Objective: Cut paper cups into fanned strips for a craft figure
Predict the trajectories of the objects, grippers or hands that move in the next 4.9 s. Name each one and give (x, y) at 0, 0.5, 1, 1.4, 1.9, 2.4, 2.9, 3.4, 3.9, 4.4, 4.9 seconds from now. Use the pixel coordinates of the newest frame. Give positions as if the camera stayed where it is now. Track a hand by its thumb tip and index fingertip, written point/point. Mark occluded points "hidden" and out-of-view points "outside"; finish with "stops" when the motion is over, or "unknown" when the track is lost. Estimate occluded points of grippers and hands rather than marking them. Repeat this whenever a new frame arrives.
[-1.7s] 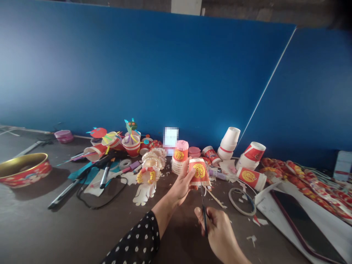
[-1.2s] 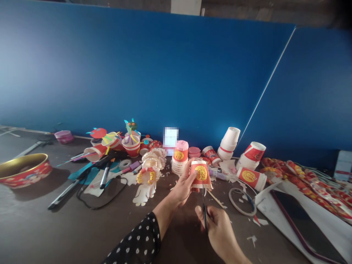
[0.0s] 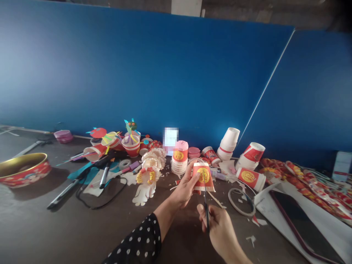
red and white paper cup with gold emblem: (203, 177) (205, 180) (204, 179) (204, 179) (200, 175) (197, 172) (198, 173) (199, 174) (198, 173) (200, 175) (203, 178)
left hand: (199, 173)/(195, 161) (203, 175)/(199, 163) (202, 175)/(197, 163) (202, 175)/(197, 163) (195, 169)/(192, 159) (192, 167)/(189, 158) (194, 168)/(191, 159) (195, 169)/(191, 160) (195, 169)/(191, 159) (196, 169)/(192, 160) (200, 172)/(197, 162)

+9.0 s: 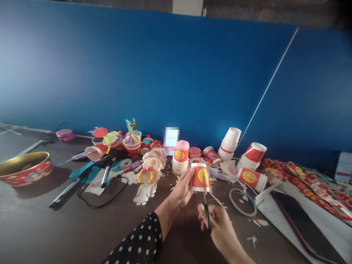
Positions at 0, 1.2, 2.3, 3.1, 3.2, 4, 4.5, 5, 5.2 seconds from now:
left hand: (195, 169)/(200, 168) (192, 166)/(197, 164) (193, 166)/(194, 162) (198, 171)/(201, 166) (198, 171)/(201, 165) (198, 170)/(200, 163) (200, 172)/(203, 166) stops

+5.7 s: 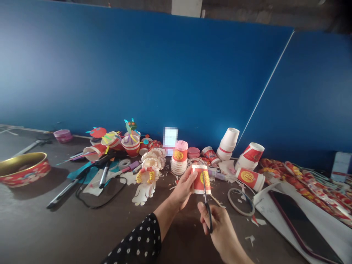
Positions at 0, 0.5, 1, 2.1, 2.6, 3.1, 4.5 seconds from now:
red and white paper cup with gold emblem: (200, 179) (195, 173) (196, 173) (196, 173) (196, 173) (196, 172) (201, 178)
black-handled scissors: (206, 203) (201, 206) (200, 207) (201, 207) (201, 207) (201, 207) (205, 204)
left hand: (197, 172)/(201, 166) (191, 166)/(193, 162) (191, 167)/(193, 161) (192, 167)/(195, 162) (193, 166)/(195, 162) (192, 166)/(187, 157) (197, 171)/(196, 160)
right hand: (198, 203)/(203, 225) (193, 209)/(200, 230) (192, 210)/(202, 230) (193, 209)/(203, 230) (193, 209)/(201, 230) (193, 209)/(200, 229) (195, 205)/(201, 224)

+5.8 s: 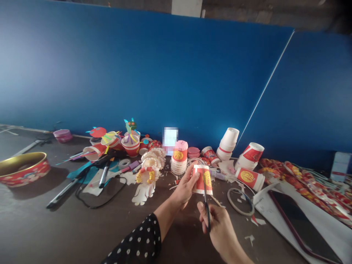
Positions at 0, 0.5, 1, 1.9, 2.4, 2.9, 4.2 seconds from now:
red and white paper cup with gold emblem: (202, 180) (202, 179) (198, 175) (196, 173) (196, 173) (197, 173) (199, 176)
black-handled scissors: (206, 202) (207, 203) (203, 205) stops
left hand: (199, 173)/(197, 161) (197, 172)/(196, 161) (193, 168)/(194, 162) (193, 167)/(192, 160) (193, 167)/(191, 160) (194, 167)/(192, 160) (196, 169)/(196, 161)
right hand: (197, 203)/(202, 224) (197, 203)/(202, 224) (194, 206)/(199, 226) (192, 209)/(200, 229) (193, 209)/(201, 229) (193, 209)/(201, 229) (194, 205)/(200, 227)

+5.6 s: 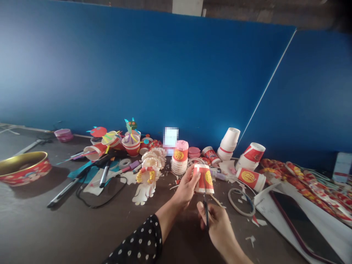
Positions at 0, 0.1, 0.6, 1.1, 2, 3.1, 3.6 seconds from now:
red and white paper cup with gold emblem: (203, 179) (204, 180) (204, 179) (204, 179) (201, 179) (196, 173) (196, 173)
left hand: (201, 172)/(200, 164) (201, 172)/(200, 164) (202, 173)/(201, 164) (202, 172)/(201, 164) (196, 170)/(200, 169) (192, 166)/(194, 164) (192, 165)/(194, 164)
right hand: (197, 203)/(203, 224) (198, 203)/(203, 224) (197, 203)/(203, 223) (198, 201)/(203, 222) (197, 202)/(200, 222) (191, 211)/(200, 231) (193, 209)/(202, 230)

